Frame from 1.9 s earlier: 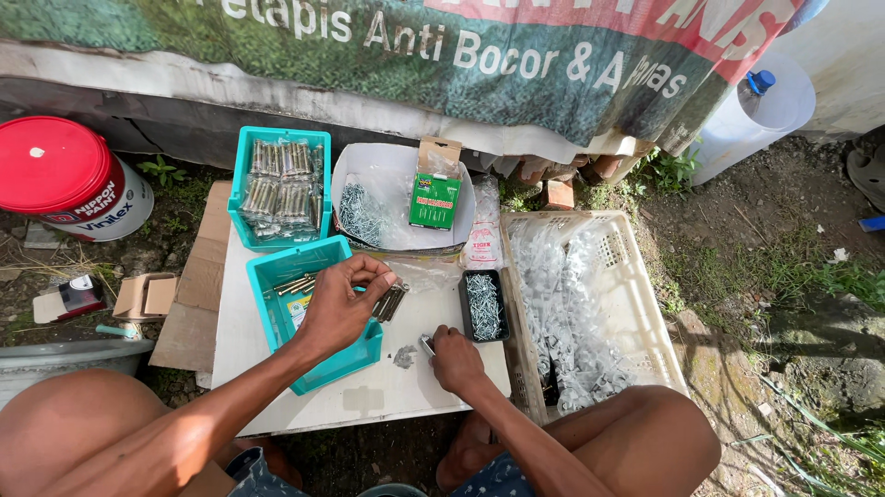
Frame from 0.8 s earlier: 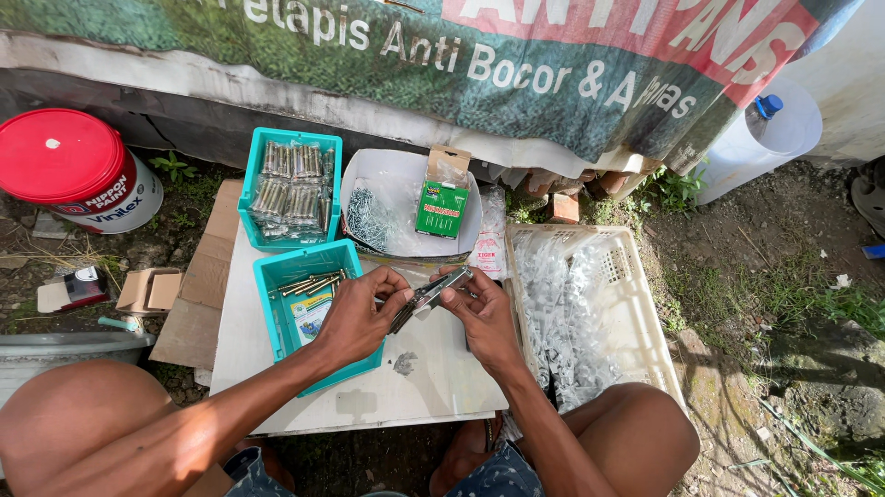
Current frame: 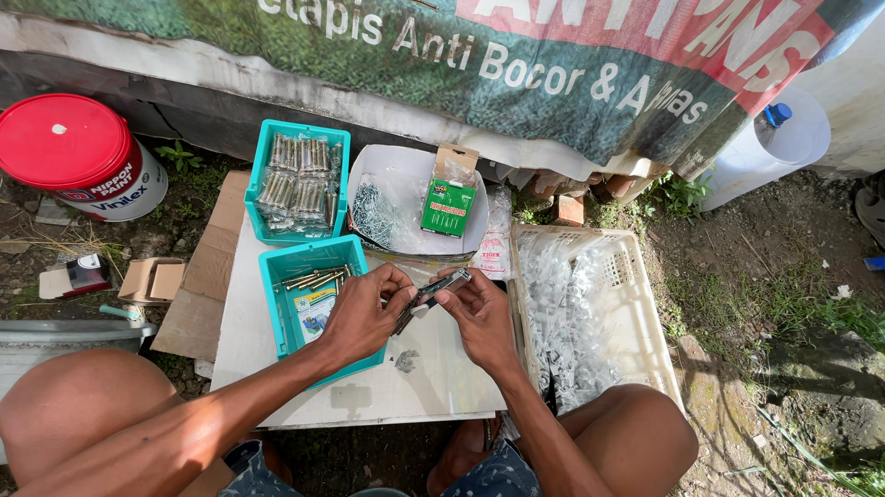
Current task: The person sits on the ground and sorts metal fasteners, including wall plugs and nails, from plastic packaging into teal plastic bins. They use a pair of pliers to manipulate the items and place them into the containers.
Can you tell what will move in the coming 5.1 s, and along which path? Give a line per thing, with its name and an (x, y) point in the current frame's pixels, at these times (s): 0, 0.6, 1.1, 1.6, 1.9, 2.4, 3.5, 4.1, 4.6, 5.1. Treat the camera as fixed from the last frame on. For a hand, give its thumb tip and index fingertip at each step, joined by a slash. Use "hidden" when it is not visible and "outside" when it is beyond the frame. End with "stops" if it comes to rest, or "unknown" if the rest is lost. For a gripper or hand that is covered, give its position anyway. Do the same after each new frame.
small metal stapler: (441, 287) (445, 286) (446, 285) (466, 273) (449, 277) (476, 281) (421, 341) (423, 346) (433, 358) (474, 334)
small clear packet of anchor bolts: (404, 318) (404, 313) (403, 314) (409, 307) (409, 312) (408, 355) (408, 355) (412, 369) (417, 373) (470, 346)
left hand: (411, 288)/(408, 295) (410, 289)/(412, 293) (406, 287)/(408, 292) (408, 279)/(408, 288) (408, 285)/(410, 291) (403, 309)/(408, 302) (418, 388)/(385, 359) (402, 379)/(391, 375) (404, 382)/(405, 386) (446, 360)/(446, 358)
right hand: (435, 292)/(440, 271) (438, 290)/(441, 277) (445, 288)/(451, 269) (467, 276)/(469, 257) (445, 281)/(448, 260) (475, 276)/(476, 270) (423, 354)/(423, 343) (420, 361)/(424, 354) (427, 372)/(427, 367) (449, 346)/(448, 336)

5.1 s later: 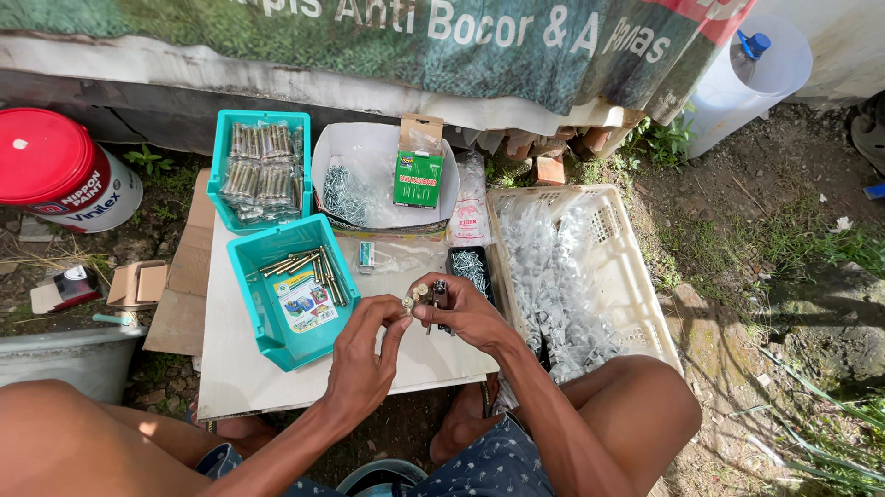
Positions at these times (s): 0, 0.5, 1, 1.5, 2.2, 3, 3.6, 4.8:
small metal stapler: (437, 295) (428, 290) (415, 285) (423, 278) (420, 283) (423, 281) (429, 272) (423, 256)
small clear packet of anchor bolts: (415, 300) (398, 286) (375, 277) (383, 275) (377, 280) (365, 290) (371, 286) (344, 283)
left hand: (404, 320)/(405, 319) (387, 295)/(394, 285) (368, 292)/(350, 255) (357, 292)/(352, 278) (357, 292)/(353, 274) (367, 275)/(372, 273) (367, 277)/(366, 269) (341, 268)/(348, 267)
right hand: (413, 309)/(413, 300) (396, 304)/(399, 295) (381, 292)/(385, 288) (388, 285)/(392, 280) (386, 295)/(388, 288) (379, 286)/(381, 274) (381, 275)/(386, 266) (425, 240)/(414, 222)

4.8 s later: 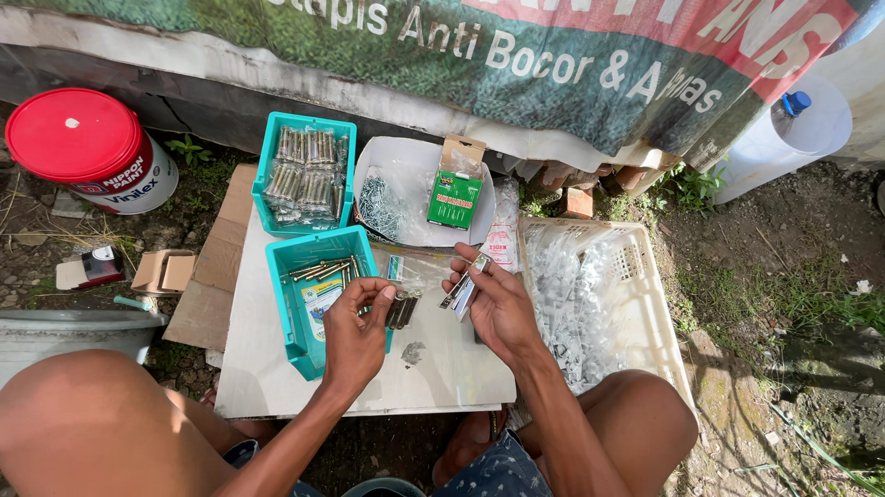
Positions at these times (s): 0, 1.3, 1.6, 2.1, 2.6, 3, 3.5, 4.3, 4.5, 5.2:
small metal stapler: (466, 283) (428, 291) (427, 290) (426, 291) (428, 296) (432, 295) (438, 297) (453, 307) (453, 313) (432, 299)
small clear packet of anchor bolts: (400, 309) (403, 324) (405, 325) (403, 326) (406, 331) (408, 332) (409, 334) (411, 330) (413, 335) (392, 321)
left hand: (386, 287)/(392, 286) (398, 302)/(402, 307) (398, 304)/(401, 307) (393, 302)/(398, 306) (397, 307)/(402, 312) (397, 305)/(402, 311) (403, 310)/(407, 317) (393, 297)/(395, 300) (411, 307)/(405, 297) (386, 298)/(384, 294)
right hand: (471, 268)/(460, 248) (428, 284)/(428, 266) (425, 284)/(425, 267) (421, 287)/(424, 271) (422, 290)/(424, 281) (421, 305)/(424, 278) (426, 302)/(431, 287) (426, 308)/(429, 299) (416, 322)/(429, 322) (397, 309)/(410, 303)

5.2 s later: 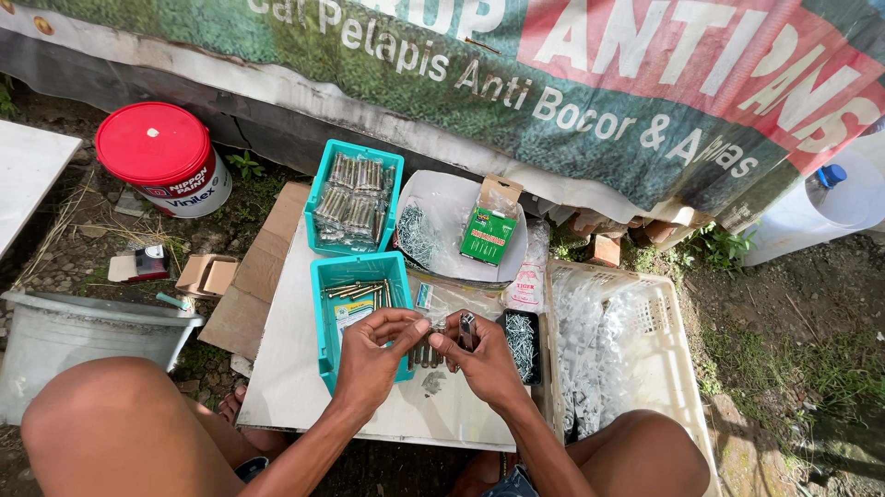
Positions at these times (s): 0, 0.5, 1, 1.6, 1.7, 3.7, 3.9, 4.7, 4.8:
small metal stapler: (466, 330) (449, 321) (440, 271) (375, 193) (381, 195) (452, 371) stops
small clear packet of anchor bolts: (427, 348) (412, 333) (406, 277) (362, 207) (356, 210) hidden hidden hidden hidden
left hand: (426, 324)/(423, 321) (409, 328)/(396, 309) (379, 316)/(368, 300) (327, 302)/(321, 288) (332, 303)/(326, 290) unknown
right hand: (432, 337)/(445, 332) (415, 323)/(431, 328) (411, 266)/(429, 275) (367, 202)/(375, 216) (367, 201)/(372, 203) (453, 379)/(458, 368) (452, 380)/(457, 369) (446, 382)/(451, 370) (444, 377)/(449, 364)

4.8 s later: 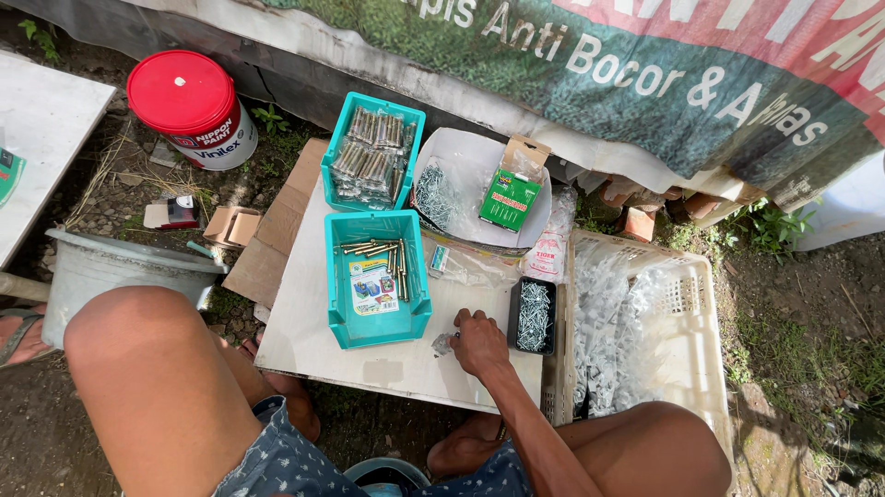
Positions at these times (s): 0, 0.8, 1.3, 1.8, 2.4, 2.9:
small metal stapler: (458, 335) (469, 350) stops
small empty clear plastic bag: hidden hidden hidden (466, 207) (425, 244) (364, 227)
left hand: (530, 491)/outside (388, 254)/(398, 265) (366, 239)/(374, 249) (374, 236)/(379, 246) (398, 255)/(398, 220) (341, 224)/(343, 220)
right hand: (453, 339)/(460, 327) (455, 223)/(452, 221) (442, 219)/(452, 212) (474, 199)/(470, 198) (429, 233)/(421, 237) (397, 251)/(391, 245)

